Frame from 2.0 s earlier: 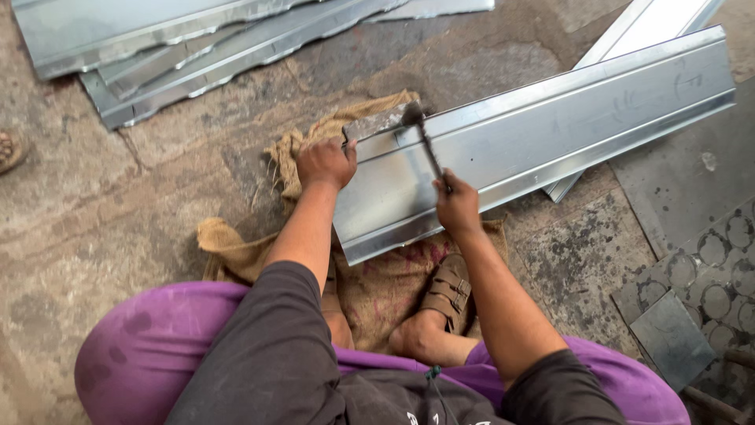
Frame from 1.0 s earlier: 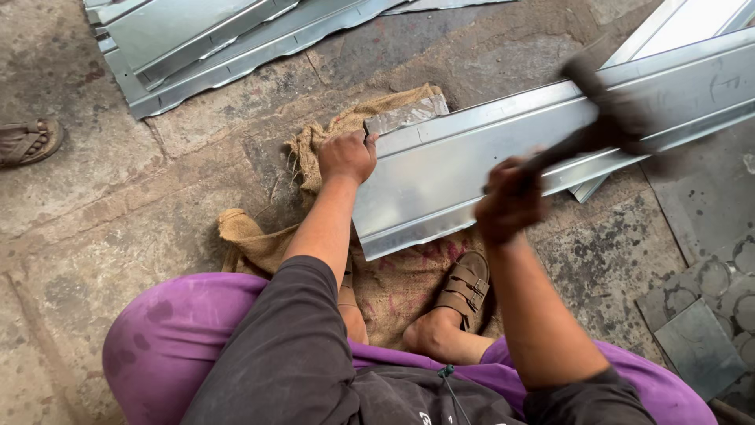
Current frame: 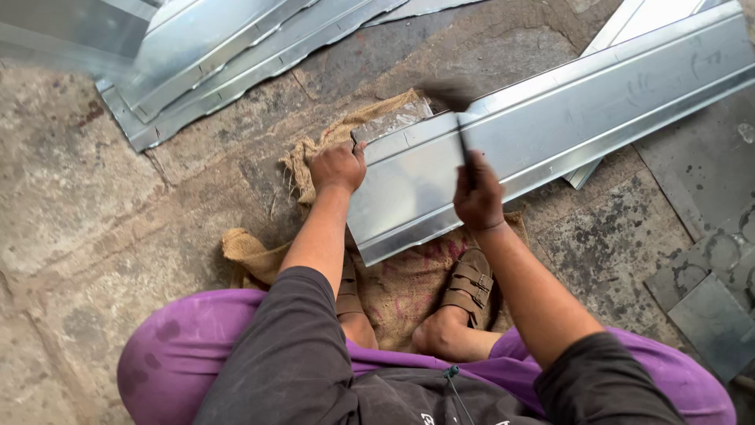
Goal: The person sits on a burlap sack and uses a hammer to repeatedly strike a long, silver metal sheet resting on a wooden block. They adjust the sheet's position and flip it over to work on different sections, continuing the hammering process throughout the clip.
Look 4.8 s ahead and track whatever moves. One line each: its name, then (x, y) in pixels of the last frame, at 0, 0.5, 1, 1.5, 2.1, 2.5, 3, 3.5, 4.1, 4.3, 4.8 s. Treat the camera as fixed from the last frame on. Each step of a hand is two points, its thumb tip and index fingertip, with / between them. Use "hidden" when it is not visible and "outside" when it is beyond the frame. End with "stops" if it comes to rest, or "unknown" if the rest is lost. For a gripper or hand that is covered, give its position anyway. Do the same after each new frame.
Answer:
ball-peen hammer: (460, 130) (435, 139) (452, 155) (486, 126) (405, 145) (614, 141) (587, 143) (485, 73) (491, 75) (619, 184) (597, 83)
long silver metal sheet: (549, 132) (552, 136) (525, 149) (490, 150) (476, 152) (468, 165) (469, 164) (469, 157) stops
left hand: (363, 143)/(348, 162) (363, 146)/(347, 154) (356, 146)/(337, 167) (293, 171)/(276, 178) (261, 177)/(251, 188) (262, 177)/(255, 186) (278, 184)/(262, 189) (278, 186)/(263, 191) (276, 178)/(264, 187) stops
right hand: (461, 164)/(468, 148) (450, 174)/(455, 161) (463, 194)/(473, 184) (485, 164)/(495, 157) (425, 174)/(430, 160) (512, 172)/(524, 147) (541, 164)/(564, 135) (473, 142)/(478, 132) (487, 149)/(492, 137) (511, 182)/(509, 162) (527, 155)/(526, 128)

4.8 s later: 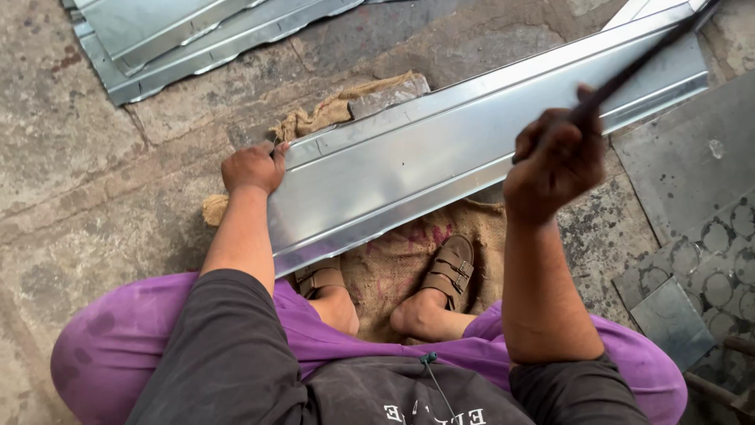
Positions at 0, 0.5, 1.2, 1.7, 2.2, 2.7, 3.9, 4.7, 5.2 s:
ball-peen hammer: (631, 68) (563, 53) (638, 92) (565, 46) (483, 68) (451, 97) (494, 142) (454, 109) (469, 135)
long silver metal sheet: (480, 142) (481, 139) (477, 158) (483, 143) (488, 141) (492, 137) (464, 152) (435, 119) (452, 127)
left hand: (286, 144)/(270, 158) (288, 145)/(274, 162) (292, 145)/(278, 164) (289, 138)/(274, 157) (288, 142)/(273, 159) (283, 139)/(270, 151) (265, 98)/(242, 107) (223, 126)/(207, 140) (243, 64)/(215, 82)
right hand: (549, 139)/(550, 112) (529, 125)/(531, 112) (536, 150)/(539, 128) (525, 124)/(522, 120) (474, 137)/(474, 133) (454, 149)/(459, 140) (491, 176)/(496, 175) (457, 150)/(461, 146) (464, 175)/(475, 159)

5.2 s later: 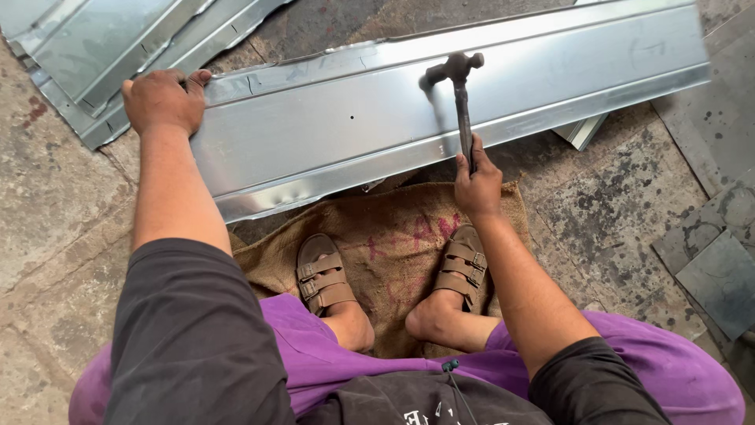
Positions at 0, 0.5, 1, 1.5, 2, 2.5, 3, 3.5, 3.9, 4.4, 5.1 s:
ball-peen hammer: (461, 109) (436, 98) (441, 101) (440, 107) (631, 121) (708, 182) (721, 122) (493, 101) (418, 172) (517, 178) (436, 164)
long silver metal sheet: (442, 100) (404, 83) (402, 72) (407, 73) (415, 54) (406, 72) (415, 75) (418, 67) (411, 66) (411, 67) (414, 59)
left hand: (207, 71)/(183, 95) (194, 133)/(184, 154) (201, 106)/(179, 114) (318, 168)/(302, 133) (338, 184)/(343, 139) (323, 171)/(336, 136) (333, 173)/(337, 134) (333, 177)/(335, 135) (333, 174)/(332, 132) (329, 177)/(328, 134) (323, 173)/(324, 130)
right hand: (461, 153)/(471, 133) (441, 143)/(452, 119) (447, 145)/(456, 127) (443, 147)/(448, 134) (598, 130)/(594, 122) (572, 179)/(560, 168) (625, 160)/(623, 128) (494, 149)/(493, 130) (437, 176)/(441, 157) (477, 185)/(486, 164) (440, 179)/(447, 163)

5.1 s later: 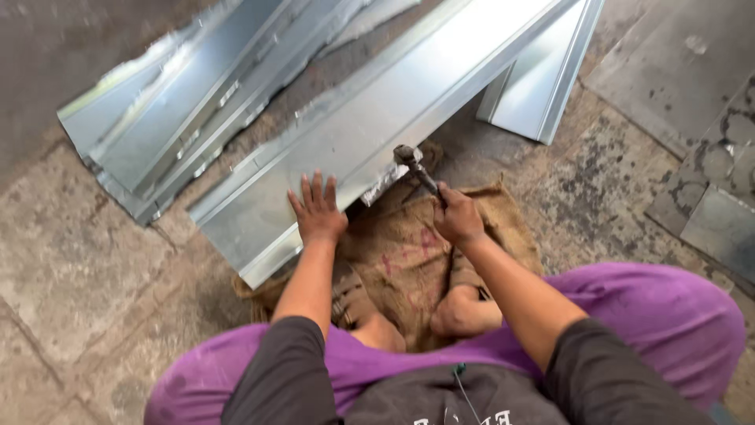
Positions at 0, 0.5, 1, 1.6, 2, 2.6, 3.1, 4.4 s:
ball-peen hammer: (422, 176) (431, 172) (427, 180) (408, 184) (411, 181) (416, 167) (440, 158) (462, 155)
long silver metal sheet: (392, 104) (390, 106) (386, 112) (389, 115) (389, 113) (387, 97) (399, 115) (381, 135)
left hand: (335, 209)/(330, 174) (345, 207)/(336, 171) (343, 208)/(335, 173) (339, 208)/(334, 171) (337, 208)/(331, 171) (326, 198)/(330, 167) (306, 212)/(316, 180) (313, 221)/(338, 191)
right hand: (429, 188)/(431, 174) (432, 188)/(432, 177) (421, 198)/(420, 188) (416, 201)/(420, 195) (424, 192)/(426, 188) (425, 189)/(430, 182) (450, 179)/(450, 179) (470, 170)/(476, 171)

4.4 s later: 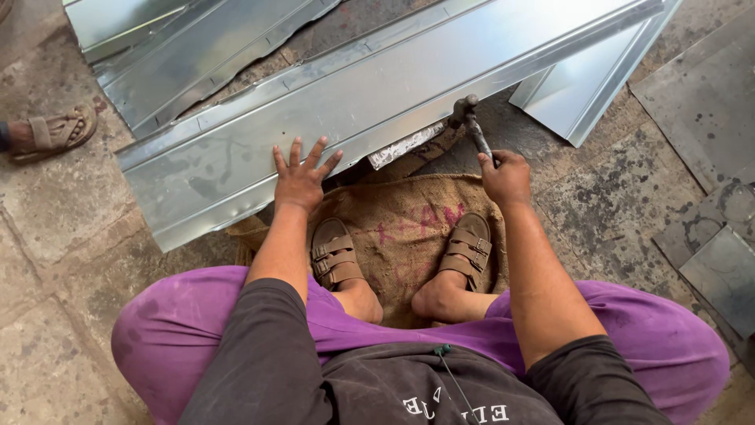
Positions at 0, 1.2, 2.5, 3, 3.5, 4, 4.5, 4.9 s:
ball-peen hammer: (477, 133) (508, 64) (531, 76) (454, 131) (509, 135) (486, 127) (676, 211) (463, 84)
long silver metal sheet: (395, 97) (400, 104) (393, 109) (392, 107) (394, 105) (370, 100) (361, 103) (353, 104)
left hand: (308, 176)/(340, 149) (347, 169)/(365, 138) (337, 164)/(350, 130) (340, 162)/(351, 129) (347, 170)/(352, 133) (324, 170)/(346, 142) stops
right hand: (481, 151)/(487, 154) (510, 124)/(497, 143) (518, 136)/(509, 126) (470, 169)/(465, 171) (508, 165)/(503, 180) (492, 142)/(493, 155) (542, 169)/(539, 147) (472, 141)/(467, 146)

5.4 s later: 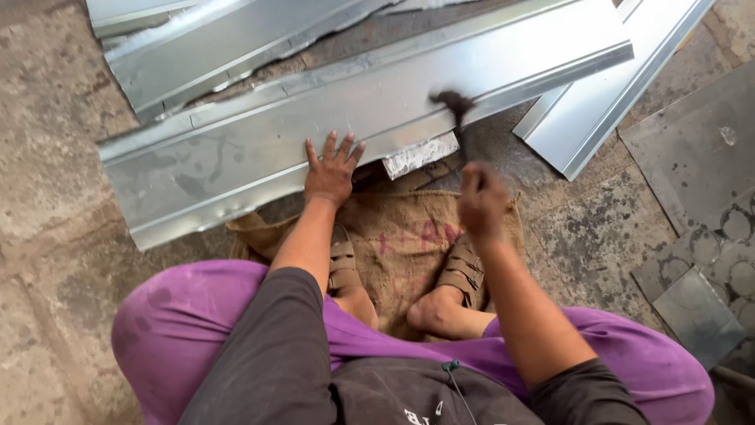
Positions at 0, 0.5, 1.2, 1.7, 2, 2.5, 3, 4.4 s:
ball-peen hammer: (460, 135) (427, 169) (614, 128) (439, 156) (458, 161) (498, 161) (495, 142) (484, 147)
long silver metal sheet: (372, 113) (373, 118) (374, 110) (377, 109) (375, 111) (355, 129) (351, 127) (344, 139)
left hand: (340, 166)/(362, 143) (341, 169)/(360, 144) (343, 168)/(360, 144) (357, 170)/(370, 142) (349, 164)/(380, 142) (298, 186)/(337, 162) (342, 169)/(381, 149) (376, 155)/(408, 128)
right hand: (473, 168)/(464, 181) (437, 188)/(439, 191) (551, 174)/(526, 163) (449, 184)/(457, 187) (464, 184)/(465, 196) (500, 182)/(499, 197) (504, 172)/(505, 182) (485, 168)/(489, 183)

